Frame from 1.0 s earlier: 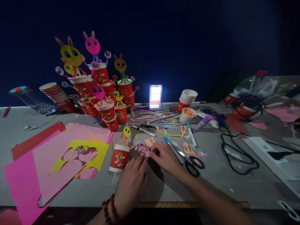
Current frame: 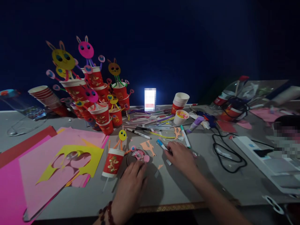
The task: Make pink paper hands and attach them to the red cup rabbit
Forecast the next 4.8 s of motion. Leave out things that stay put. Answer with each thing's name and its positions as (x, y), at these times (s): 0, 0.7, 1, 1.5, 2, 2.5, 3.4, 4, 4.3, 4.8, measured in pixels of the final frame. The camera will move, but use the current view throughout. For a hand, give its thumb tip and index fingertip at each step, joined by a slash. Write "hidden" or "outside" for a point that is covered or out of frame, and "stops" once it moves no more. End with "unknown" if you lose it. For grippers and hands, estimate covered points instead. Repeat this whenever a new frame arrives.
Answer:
white marker with blue end: (165, 149) (171, 174) (181, 187) (168, 156) (160, 157) stops
blue marker cap: (159, 143) (153, 185) (159, 198) (147, 183) (146, 180) stops
left hand: (142, 175)/(147, 164) (152, 186)/(152, 191) (152, 193)/(152, 214) (146, 182)/(146, 181) stops
right hand: (168, 150)/(168, 152) (157, 178)/(161, 185) (170, 180)/(176, 194) (154, 157)/(154, 156) (151, 156)/(151, 158) stops

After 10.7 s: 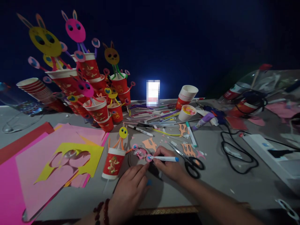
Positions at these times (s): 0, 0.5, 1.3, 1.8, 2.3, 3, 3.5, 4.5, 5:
white marker with blue end: (165, 159) (164, 160) (165, 159) (165, 159) (165, 159) (166, 158) (166, 159) (181, 177) (193, 191)
blue marker cap: (149, 182) (148, 183) (149, 182) (149, 182) (148, 183) (149, 182) (149, 182) (147, 178) (163, 192)
left hand: (150, 183)/(148, 181) (149, 183)/(147, 181) (148, 183)/(147, 181) (148, 183)/(148, 181) (148, 182)/(148, 181) (149, 182)/(148, 181) (150, 183)/(148, 181) (147, 181)/(150, 178) (164, 198)/(165, 194)
right hand: (155, 158)/(155, 160) (154, 159)/(155, 161) (155, 159)/(156, 161) (155, 158)/(157, 161) (155, 158)/(156, 160) (156, 157)/(158, 159) (156, 158)/(158, 161) (165, 175)/(166, 177) (179, 181)/(165, 182)

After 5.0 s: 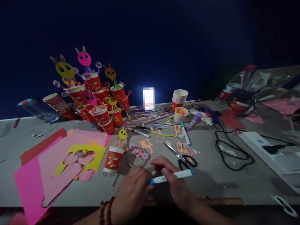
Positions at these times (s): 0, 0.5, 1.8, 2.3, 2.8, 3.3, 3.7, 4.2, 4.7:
red paper cup rabbit with yellow head: (113, 159) (113, 159) (113, 159) (113, 159) (109, 159) (139, 166) (143, 166) stops
small round pink paper hand: (145, 156) (145, 156) (144, 156) (146, 152) (143, 146) (138, 149) (137, 143) stops
white marker with blue end: (172, 176) (184, 191) (162, 139) stops
blue marker cap: (152, 181) hidden (172, 141) stops
left hand: (151, 183)/(153, 182) (159, 189)/(164, 195) (133, 168)/(140, 167) (127, 167)/(132, 164) (113, 158)/(109, 155) (142, 172)/(131, 148) (148, 174)/(136, 148) stops
right hand: (161, 168)/(151, 170) (169, 176)/(148, 181) (147, 153)/(148, 156) (148, 149)/(149, 152) (146, 150)/(145, 148) (141, 146)/(142, 149) (141, 140)/(142, 144) (140, 139)/(142, 143) (137, 141)/(143, 143)

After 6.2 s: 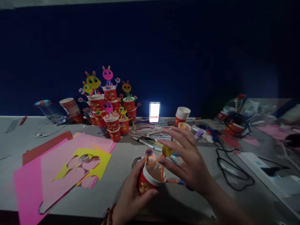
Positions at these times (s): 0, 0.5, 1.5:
red paper cup rabbit with yellow head: (151, 179) (151, 171) (155, 171)
small round pink paper hand: (149, 153) (140, 146) (143, 152)
left hand: (154, 190)/(145, 160) (149, 178)/(142, 157) (141, 147)/(142, 150)
right hand: (162, 159)/(159, 142) (151, 185)/(152, 166) (160, 182)/(153, 163)

